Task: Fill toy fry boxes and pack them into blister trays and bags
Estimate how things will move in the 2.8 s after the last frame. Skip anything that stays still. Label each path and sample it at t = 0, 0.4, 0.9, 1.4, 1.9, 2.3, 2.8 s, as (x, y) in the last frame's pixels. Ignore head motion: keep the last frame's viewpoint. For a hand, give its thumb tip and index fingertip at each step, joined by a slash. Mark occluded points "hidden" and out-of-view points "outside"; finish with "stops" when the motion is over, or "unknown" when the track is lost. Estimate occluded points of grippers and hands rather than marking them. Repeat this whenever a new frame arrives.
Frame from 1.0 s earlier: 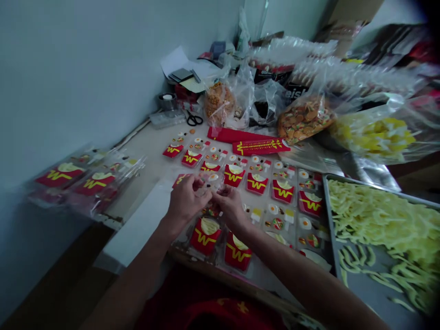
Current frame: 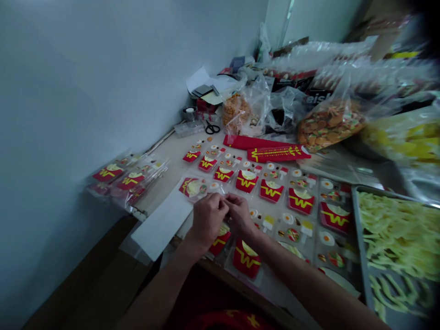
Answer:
blister tray with red fry box and toy food: (200, 190) (210, 184) (106, 169) (92, 178) hidden hidden hidden
stack of bagged toy fry trays: (112, 171) (112, 171) (112, 171) (112, 171) (112, 171) (104, 179) (108, 178)
stack of bagged toy fry trays: (140, 181) (140, 181) (140, 181) (140, 181) (158, 178) (160, 177) (157, 185)
left hand: (219, 202)/(223, 204) (209, 209)/(216, 170) (121, 171)/(104, 169) (156, 173)/(148, 170) (166, 178)/(158, 162) (146, 180)/(122, 162) (119, 181)/(108, 168)
right hand: (219, 197)/(222, 203) (230, 189)/(235, 195) (233, 183)/(234, 187) (247, 200)/(248, 200) (227, 196)/(226, 195) (163, 181)/(165, 157) (160, 178)/(157, 160)

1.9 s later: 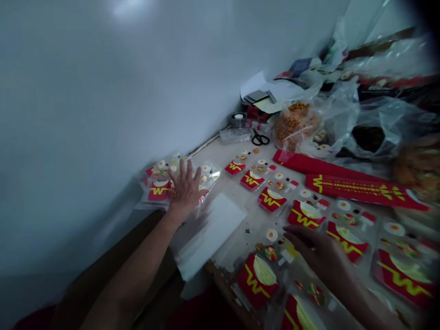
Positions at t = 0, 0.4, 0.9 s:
left hand: (208, 188)/(204, 170) (189, 186)/(172, 164) (165, 181)/(159, 166)
right hand: (282, 234)/(279, 230) (204, 189)/(210, 164) (202, 185)/(200, 165)

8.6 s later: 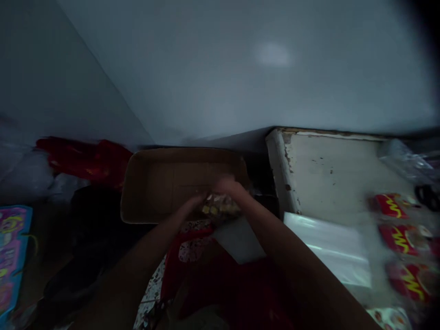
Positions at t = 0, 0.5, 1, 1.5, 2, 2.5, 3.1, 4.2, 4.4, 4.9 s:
blister tray with red fry box and toy food: (397, 206) (397, 206) (397, 206) (397, 206) (397, 206) (397, 206) (397, 206) (397, 206) (398, 201) (436, 180)
stack of bagged toy fry trays: (220, 205) (227, 204) (237, 203) stops
clear plastic packing bag: hidden hidden hidden hidden (350, 228) (341, 220) (350, 187) (348, 184) (346, 181) (349, 180)
right hand: (211, 181)/(215, 179) (334, 201)/(337, 185) outside outside outside outside (403, 206)/(399, 185) (407, 209)/(394, 197) (402, 212)/(394, 189) (422, 194)/(438, 167)

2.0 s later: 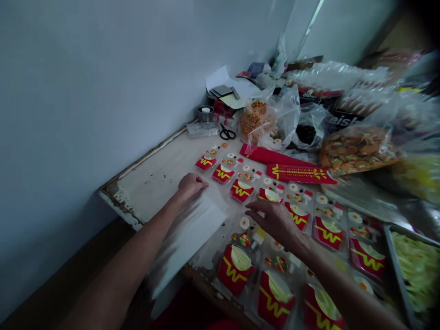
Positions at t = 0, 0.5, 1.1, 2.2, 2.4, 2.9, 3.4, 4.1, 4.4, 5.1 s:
blister tray with red fry box and toy food: (208, 159) (208, 159) (208, 159) (208, 159) (206, 160) (192, 145) (185, 145) (199, 174) (190, 186) (180, 202)
clear plastic packing bag: (199, 202) (186, 206) (159, 191) (164, 186) (159, 187) (156, 187) (159, 193) (160, 186) (160, 188) (165, 205)
left hand: (207, 184)/(202, 186) (196, 197)/(189, 194) (174, 176)/(170, 179) (168, 175)/(163, 179) (169, 172)/(161, 175) (161, 172)/(153, 173) (168, 177)/(160, 174) (175, 171)/(175, 168) (173, 175)/(178, 175) (167, 204)/(173, 193)
right hand: (248, 210)/(246, 208) (235, 196)/(232, 194) (209, 161)/(199, 153) (209, 162)/(200, 162) (210, 164)/(197, 158) (197, 155)/(182, 142) (191, 154)/(173, 139) (205, 181)/(186, 168) (194, 200)/(183, 180) (179, 231)/(191, 201)

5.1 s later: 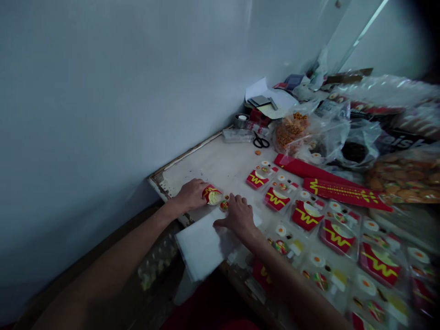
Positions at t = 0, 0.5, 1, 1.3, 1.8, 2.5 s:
clear plastic packing bag: (205, 198) (211, 197) (210, 197) (216, 198) stops
left hand: (207, 198)/(212, 189) (212, 197)/(213, 188) (208, 198)/(209, 190) (211, 193)/(212, 193) (221, 197)/(220, 199) (211, 191)/(212, 193)
right hand: (217, 224)/(228, 199) (216, 219)/(230, 198) (215, 220)/(229, 200) (215, 218)/(229, 201) (218, 216)/(228, 194) (229, 204)/(233, 210)

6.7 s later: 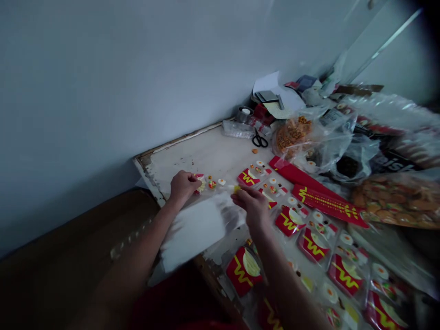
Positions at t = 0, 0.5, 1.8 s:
blister tray with red fry box and toy food: (208, 183) (206, 184) (209, 194)
clear plastic packing bag: (208, 184) (206, 186) (210, 195)
small yellow toy popsicle: (235, 190) (220, 195) (223, 205)
left hand: (197, 183)/(196, 183) (197, 183)/(197, 183) (208, 190)/(208, 192)
right hand: (241, 193)/(242, 189) (221, 192)/(228, 195) (225, 196)/(233, 205)

